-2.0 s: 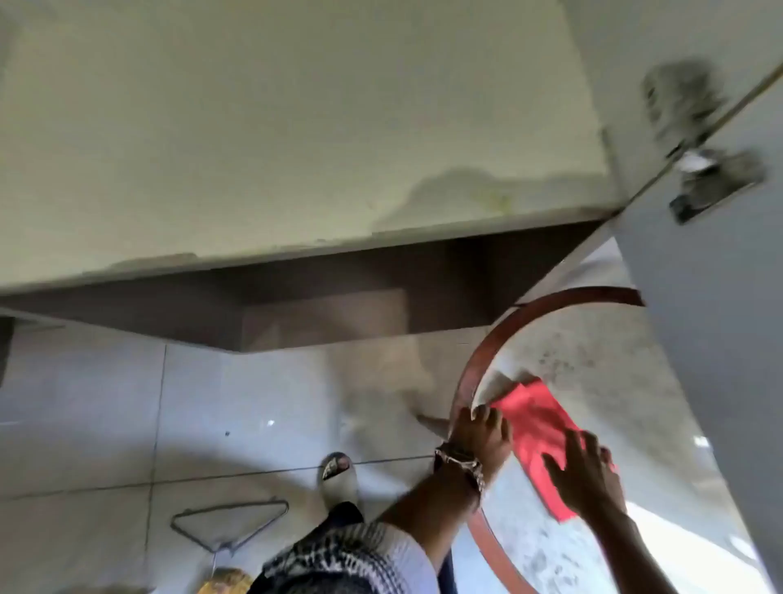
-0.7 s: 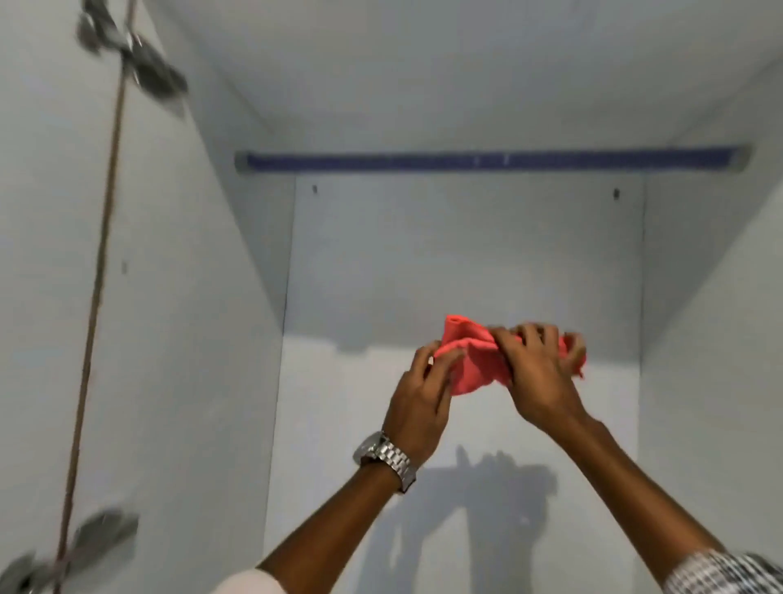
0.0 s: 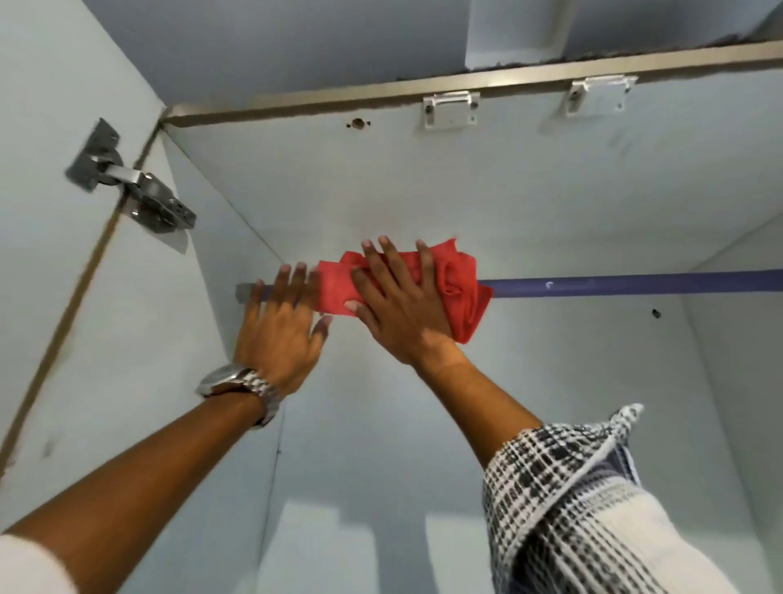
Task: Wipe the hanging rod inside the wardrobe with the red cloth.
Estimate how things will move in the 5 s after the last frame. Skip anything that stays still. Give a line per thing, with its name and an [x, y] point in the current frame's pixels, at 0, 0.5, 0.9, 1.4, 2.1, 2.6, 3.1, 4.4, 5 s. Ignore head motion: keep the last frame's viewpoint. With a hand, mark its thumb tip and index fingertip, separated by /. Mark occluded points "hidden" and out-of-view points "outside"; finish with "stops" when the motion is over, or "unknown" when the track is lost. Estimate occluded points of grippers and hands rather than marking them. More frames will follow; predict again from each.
red cloth: [410, 288] [654, 283] outside [443, 291] [501, 297] outside [421, 299] [778, 302] [366, 297]
left hand: [324, 315]/[308, 269] [547, 328]/[516, 272] [620, 342]/[597, 276] [357, 338]/[329, 285] [445, 339]/[400, 285] [694, 335]/[625, 273] [355, 339]/[326, 285] [672, 341]/[640, 272] [308, 335]/[278, 290]
right hand: [355, 302]/[362, 272] [592, 298]/[584, 263] [726, 296]/[701, 253] [403, 308]/[391, 269] [462, 301]/[476, 272] [708, 297]/[711, 260] [395, 306]/[404, 270] [723, 301]/[732, 258] [348, 311]/[363, 280]

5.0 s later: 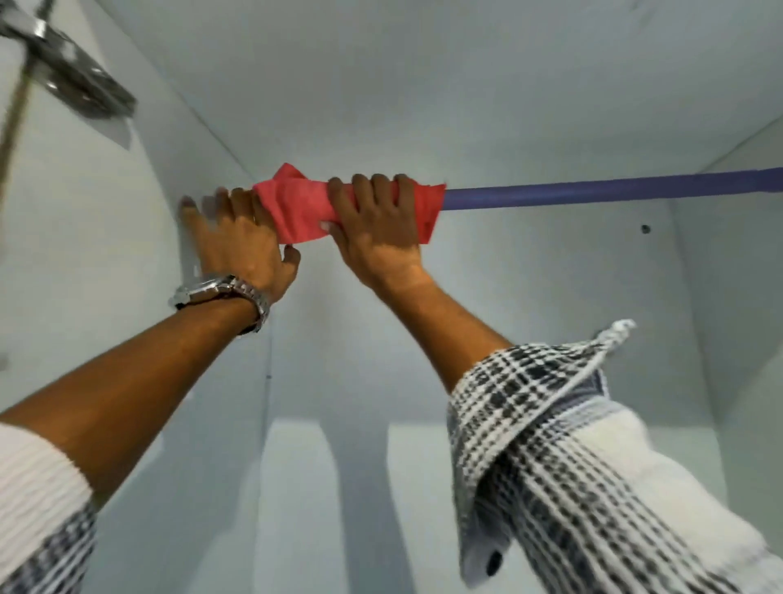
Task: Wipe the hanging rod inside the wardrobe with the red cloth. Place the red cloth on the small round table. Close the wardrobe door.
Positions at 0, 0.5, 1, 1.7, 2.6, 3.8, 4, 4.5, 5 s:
red cloth: [349, 208] [384, 250] hidden hidden hidden hidden hidden hidden hidden
left hand: [288, 252]/[249, 202] [344, 307]/[337, 241] unknown
right hand: [330, 223]/[345, 189] [432, 267]/[400, 226] unknown

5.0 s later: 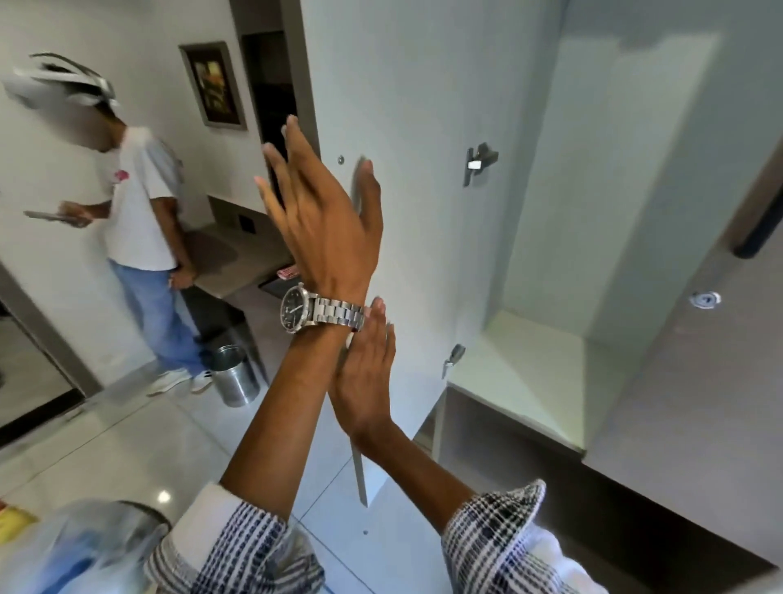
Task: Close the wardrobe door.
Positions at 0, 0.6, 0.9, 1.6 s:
plain wardrobe door: [391, 220] [589, 207] [603, 191] [582, 174]
left hand: [364, 159]/[285, 132] outside/[750, 113] outside outside
right hand: [331, 348]/[368, 303] [612, 358]/[669, 329] [650, 323]/[705, 296] [674, 318]/[699, 295]

